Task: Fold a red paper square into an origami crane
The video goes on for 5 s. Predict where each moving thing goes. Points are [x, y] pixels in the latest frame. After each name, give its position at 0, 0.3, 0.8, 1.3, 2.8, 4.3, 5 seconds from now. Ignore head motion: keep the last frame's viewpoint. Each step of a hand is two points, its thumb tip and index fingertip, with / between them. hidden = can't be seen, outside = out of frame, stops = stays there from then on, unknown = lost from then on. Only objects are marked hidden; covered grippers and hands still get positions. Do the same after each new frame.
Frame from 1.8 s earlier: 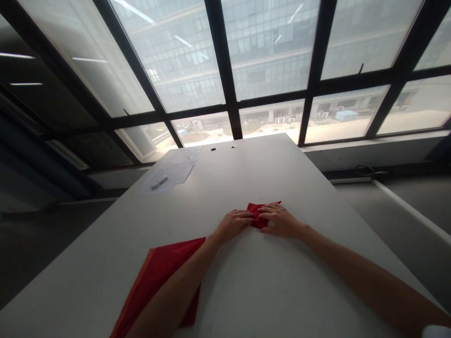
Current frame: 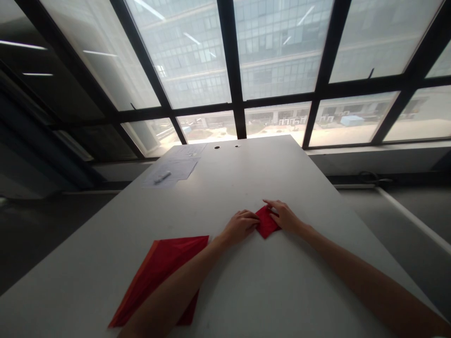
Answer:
folded red origami paper: [266, 222] [266, 222] [266, 224] [265, 224] [262, 212] [265, 210] [264, 209]
left hand: [257, 225]/[262, 224] [258, 225]/[262, 224] [255, 224]/[261, 211] [255, 224]/[260, 218] [254, 220]/[259, 217] [253, 226]/[257, 210] [253, 226]/[258, 212]
right hand: [272, 213]/[263, 200] [270, 213]/[262, 203] [270, 213]/[261, 213] [270, 218]/[266, 221] [265, 218]/[262, 218] [262, 226]/[257, 208] [268, 213]/[265, 200]

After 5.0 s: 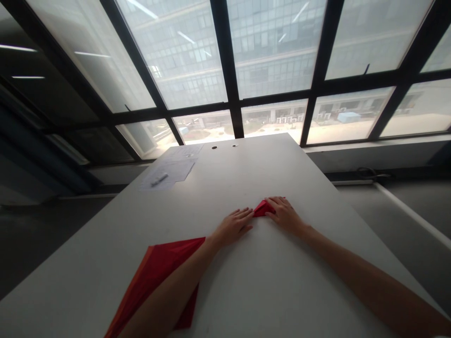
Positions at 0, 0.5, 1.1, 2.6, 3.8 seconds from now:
left hand: [252, 226]/[257, 212] [249, 217]/[252, 210] [247, 217]/[247, 198] [258, 228]/[265, 223] [250, 217]/[256, 205]
right hand: [267, 213]/[263, 199] [265, 222]/[263, 223] [261, 223]/[262, 226] [266, 206]/[266, 204] [263, 207]/[261, 193]

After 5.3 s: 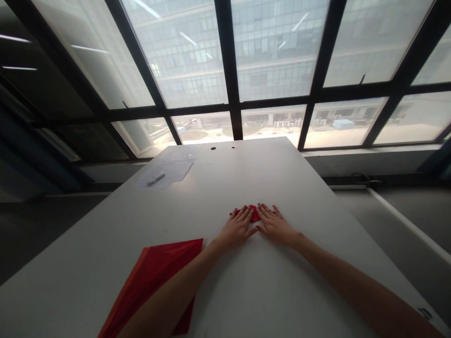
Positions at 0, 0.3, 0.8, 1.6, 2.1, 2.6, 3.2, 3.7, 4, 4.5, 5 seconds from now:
right hand: [256, 226]/[256, 209] [265, 215]/[276, 201] [255, 224]/[257, 209] [265, 212]/[261, 209] [265, 213]/[262, 218] [257, 221]/[252, 210] [262, 219]/[260, 204] [262, 216]/[255, 211] [262, 213]/[256, 208] [256, 225]/[254, 209] [257, 223]/[257, 208]

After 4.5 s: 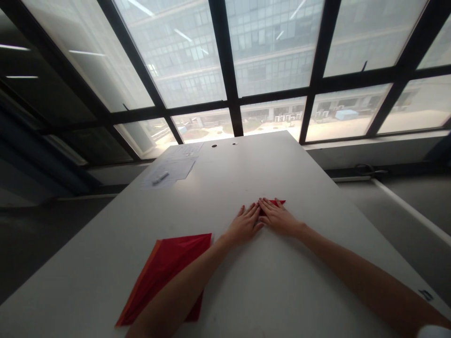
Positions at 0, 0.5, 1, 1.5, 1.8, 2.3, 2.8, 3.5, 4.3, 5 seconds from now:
left hand: [264, 225]/[263, 206] [255, 219]/[248, 205] [255, 216]/[259, 210] [254, 214]/[257, 209] [254, 212]/[257, 210] [254, 215]/[257, 207] [255, 214]/[256, 209] [256, 216]/[257, 208] [250, 207]/[251, 199] [252, 212]/[256, 210]
right hand: [259, 218]/[256, 203] [260, 216]/[259, 201] [267, 202]/[263, 199] [262, 212]/[262, 208] [262, 211]/[261, 204] [262, 212]/[262, 208] [264, 210]/[261, 206] [266, 214]/[264, 209] [264, 207]/[261, 209] [263, 211]/[262, 214]

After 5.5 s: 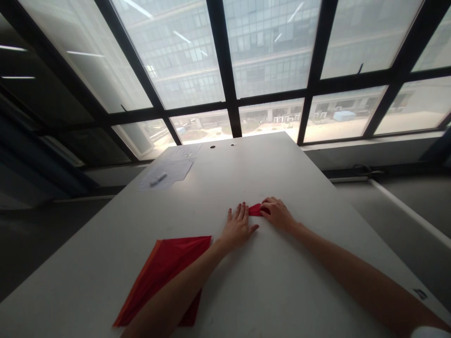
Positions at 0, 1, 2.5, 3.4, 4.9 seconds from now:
left hand: [258, 226]/[252, 207] [249, 213]/[251, 207] [255, 216]/[256, 206] [251, 218]/[239, 204] [252, 214]/[258, 208]
right hand: [262, 211]/[260, 211] [262, 210]/[257, 201] [261, 211]/[260, 214] [259, 214]/[256, 203] [262, 210]/[263, 205]

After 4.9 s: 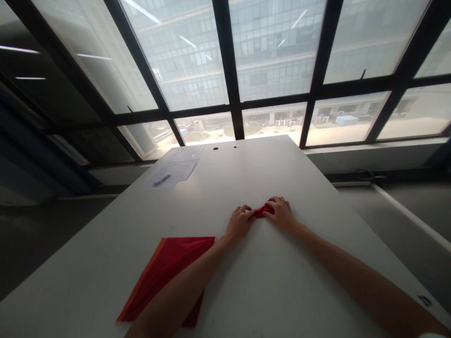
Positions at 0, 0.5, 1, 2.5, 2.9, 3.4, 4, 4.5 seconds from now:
right hand: [264, 212]/[265, 207] [264, 204]/[265, 195] [259, 208]/[258, 208] [261, 207]/[259, 208] [262, 207]/[260, 208] [256, 215]/[254, 215] [255, 213]/[253, 214] [254, 217]/[252, 218]

